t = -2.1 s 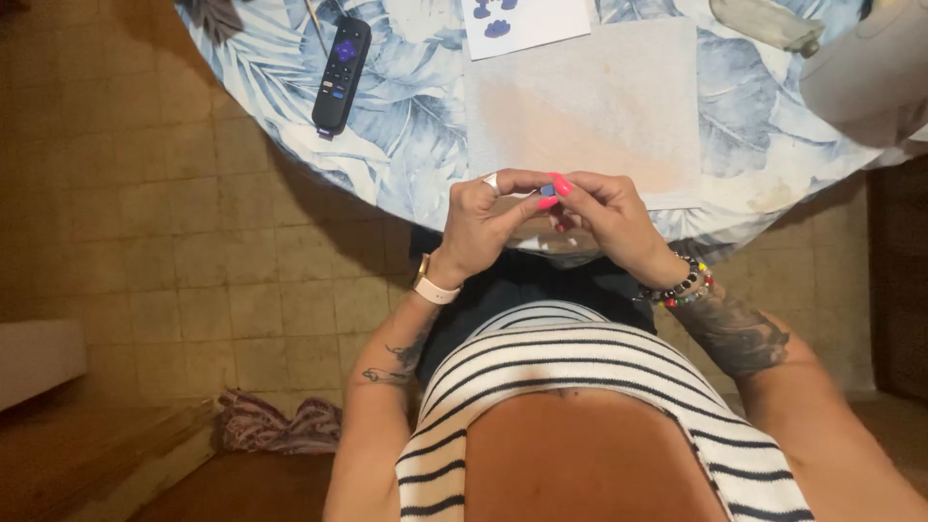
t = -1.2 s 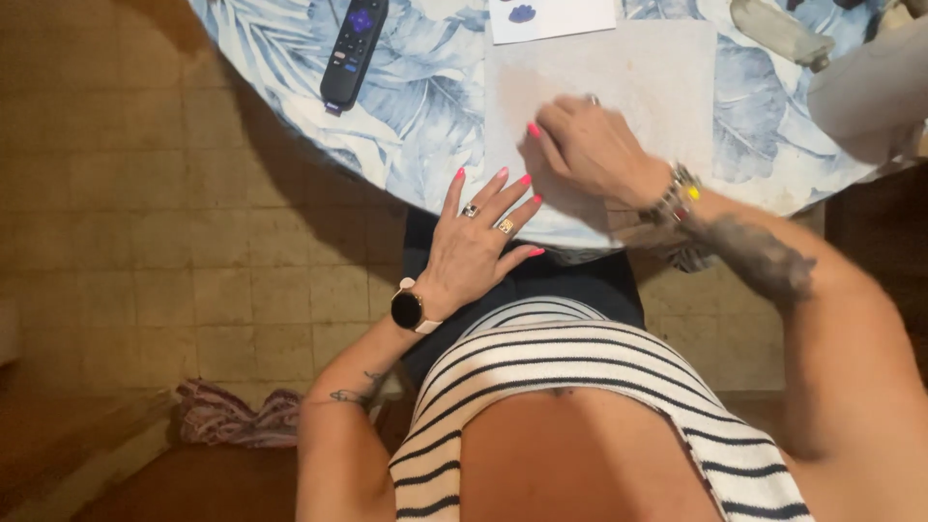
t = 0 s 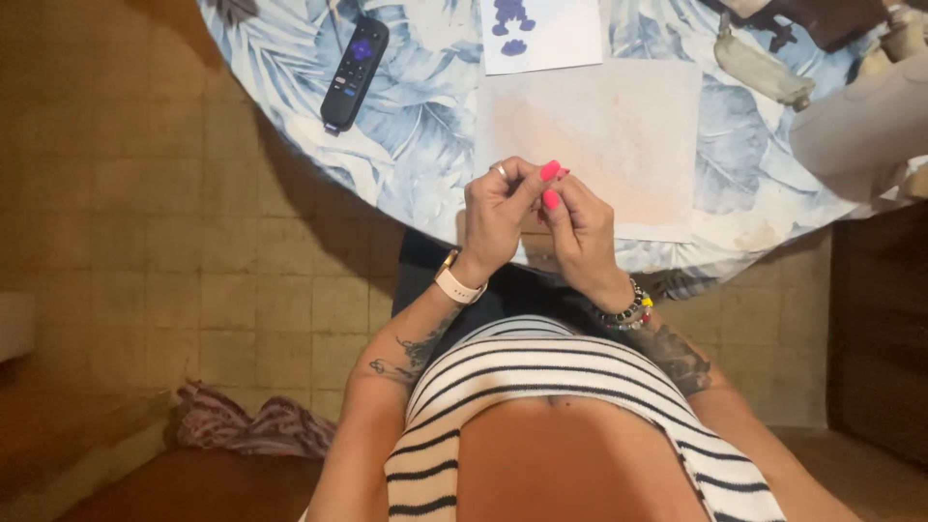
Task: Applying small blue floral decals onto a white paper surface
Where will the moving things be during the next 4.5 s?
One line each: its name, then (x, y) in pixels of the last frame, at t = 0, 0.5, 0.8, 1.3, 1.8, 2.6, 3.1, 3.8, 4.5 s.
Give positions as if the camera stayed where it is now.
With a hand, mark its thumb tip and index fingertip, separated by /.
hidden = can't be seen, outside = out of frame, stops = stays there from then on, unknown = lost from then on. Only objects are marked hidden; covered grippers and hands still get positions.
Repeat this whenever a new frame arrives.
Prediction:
small blue petal cutout: hidden (558, 186) (550, 186) (547, 180) (544, 174) (558, 170) (555, 173) hidden hidden
left hand: (552, 167)/(553, 190) (554, 190)/(571, 176) (540, 204)/(545, 177) (523, 273)/(521, 216) (537, 201)/(533, 156) (525, 148)/(574, 157) (520, 152)/(571, 159) (537, 173)/(565, 154) (499, 247)/(504, 210)
right hand: (548, 193)/(533, 210) (565, 185)/(547, 213) (557, 183)/(553, 205) (515, 144)/(535, 136) (550, 177)/(549, 187) (565, 177)/(543, 179) (566, 182)/(538, 185) (539, 182)/(528, 202) (504, 161)/(526, 155)

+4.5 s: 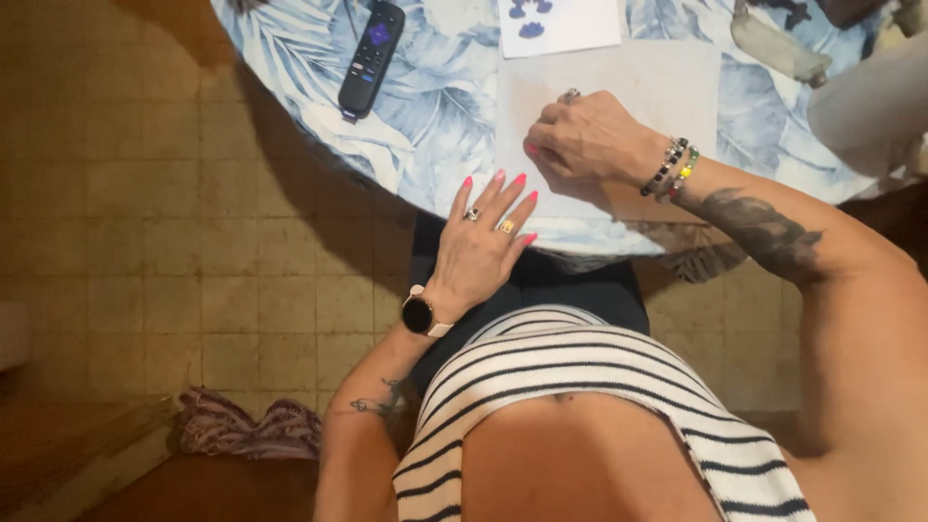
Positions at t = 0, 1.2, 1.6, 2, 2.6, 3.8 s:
left hand: (531, 233)/(536, 196) (578, 210)/(578, 160) (607, 170)/(612, 156) (580, 176)/(598, 162) (558, 250)/(554, 197) (578, 184)/(597, 130)
right hand: (530, 148)/(551, 142) (635, 176)/(642, 182) (610, 163)/(598, 188) (608, 162)/(595, 185) (513, 104)/(530, 105) (589, 164)/(584, 182)

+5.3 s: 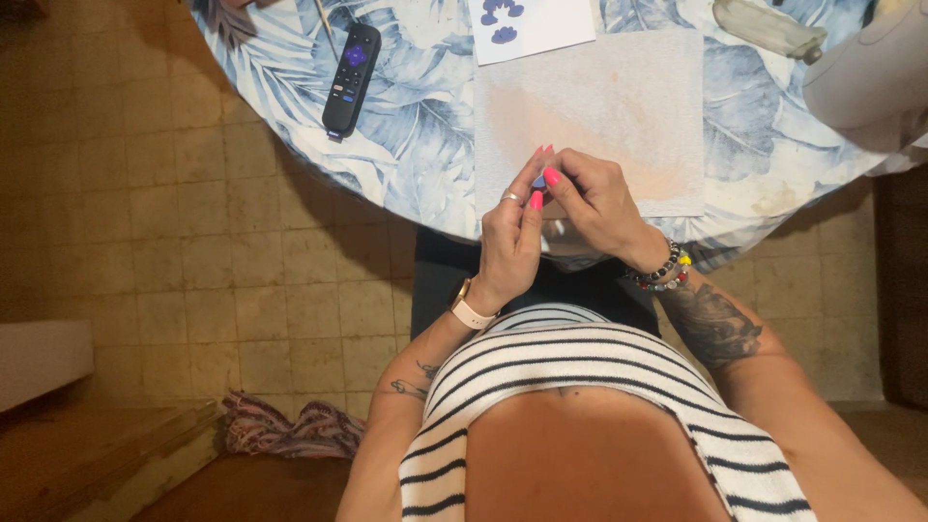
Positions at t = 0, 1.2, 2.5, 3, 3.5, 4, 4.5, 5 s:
small blue petal cutout: (539, 183) hidden outside (496, 3) stops
left hand: (531, 194)/(537, 149) (529, 243)/(531, 209) outside outside (469, 21)/(463, 5) (468, 17)/(463, 8) (475, 20)/(467, 0) (478, 19)/(468, 2)
right hand: (547, 173)/(548, 189) (555, 190)/(549, 181) outside outside outside (505, 14)/outside stops

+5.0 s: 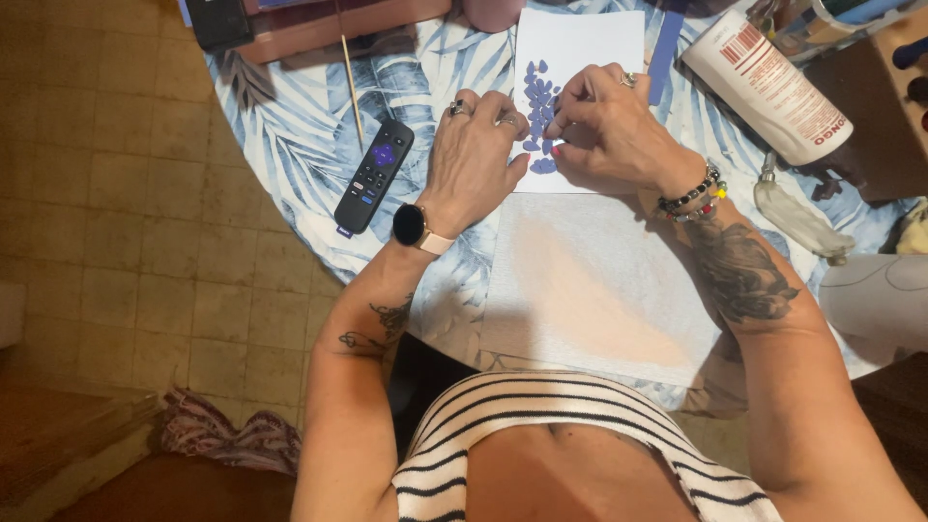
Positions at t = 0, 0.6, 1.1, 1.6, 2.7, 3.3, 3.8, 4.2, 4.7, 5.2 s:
small blue petal cutout: (529, 145) (529, 145) (529, 145) (529, 145) (529, 145) (529, 145) (541, 190) (553, 233) (570, 297) (566, 325)
left hand: (525, 154)/(519, 134) (525, 152)/(521, 133) (527, 152)/(522, 135) (529, 154)/(522, 136) (526, 155)/(522, 138) (523, 152)/(520, 135) (519, 160)/(521, 139) (527, 171)/(514, 155) (573, 341)/(567, 314) (564, 364)/(575, 346)
right hand: (554, 155)/(553, 141) (554, 155)/(552, 141) (555, 153)/(548, 138) (553, 154)/(549, 139) (554, 153)/(549, 140) (552, 152)/(551, 138) (620, 164)/(616, 157) (659, 244)/(648, 230) (578, 309)/(569, 302) (565, 347)/(550, 344)

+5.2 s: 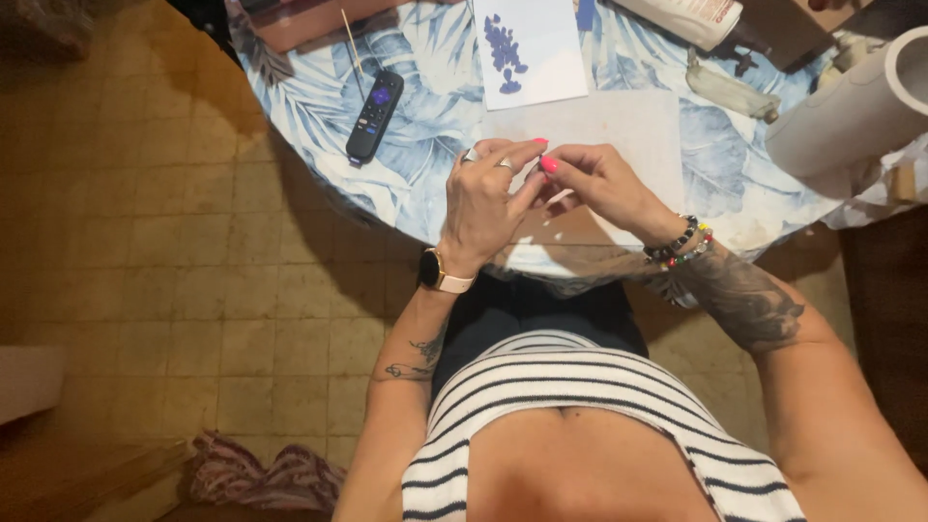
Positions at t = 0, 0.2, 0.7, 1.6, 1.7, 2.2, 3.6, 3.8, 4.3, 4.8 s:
small blue petal cutout: (542, 164) hidden hidden hidden hidden (601, 193) hidden hidden (594, 195) (584, 200)
left hand: (542, 176)/(545, 148) (564, 256)/(563, 202) (548, 298)/(562, 234) (546, 291)/(561, 231) (551, 293)/(562, 230) (578, 226)/(574, 189) (573, 298)/(572, 222) (582, 255)/(568, 208) (591, 204)/(587, 195) (583, 207)/(579, 199)
right hand: (540, 164)/(531, 178) (590, 195)/(598, 189) (502, 138)/(523, 156) (538, 173)/(553, 174) (651, 233)/(654, 229) (608, 199)/(611, 215) (659, 245)/(671, 228) (728, 207)/(718, 191) (608, 183)/(615, 201) (584, 189)/(590, 212)

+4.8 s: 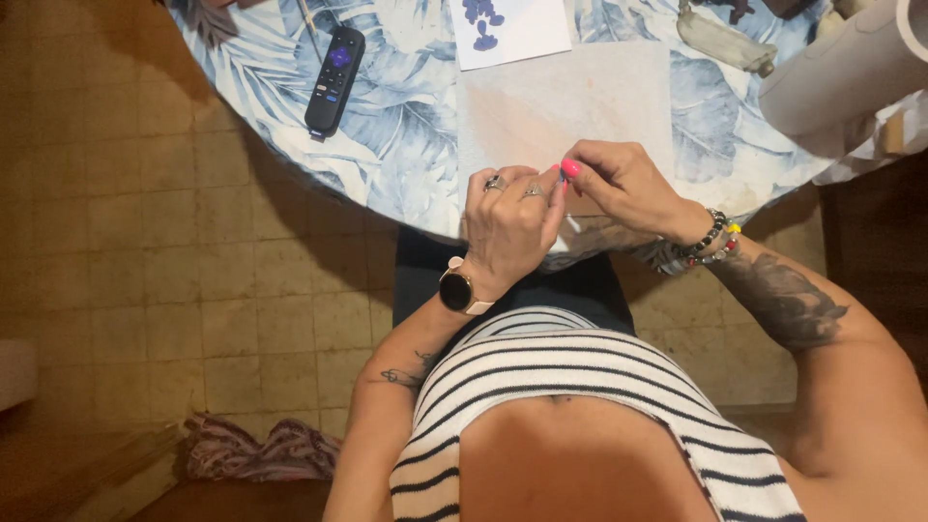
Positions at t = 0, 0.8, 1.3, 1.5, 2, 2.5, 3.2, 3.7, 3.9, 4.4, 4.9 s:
left hand: (562, 184)/(558, 175) (552, 266)/(544, 195) (547, 274)/(545, 193) (545, 277)/(545, 193) (559, 254)/(545, 184) (562, 204)/(557, 167) (556, 199)/(553, 186) (548, 197)/(550, 176) (553, 231)/(545, 187) (547, 270)/(544, 208) (543, 279)/(544, 206)
right hand: (564, 163)/(571, 187) (462, 92)/(484, 98) (566, 168)/(575, 169) (459, 93)/(486, 105) (660, 168)/(672, 159) (570, 164)/(569, 188) (563, 165)/(566, 187) (552, 178)/(563, 192) (594, 193)/(610, 184) (472, 123)/(486, 128) (527, 164)/(542, 162)

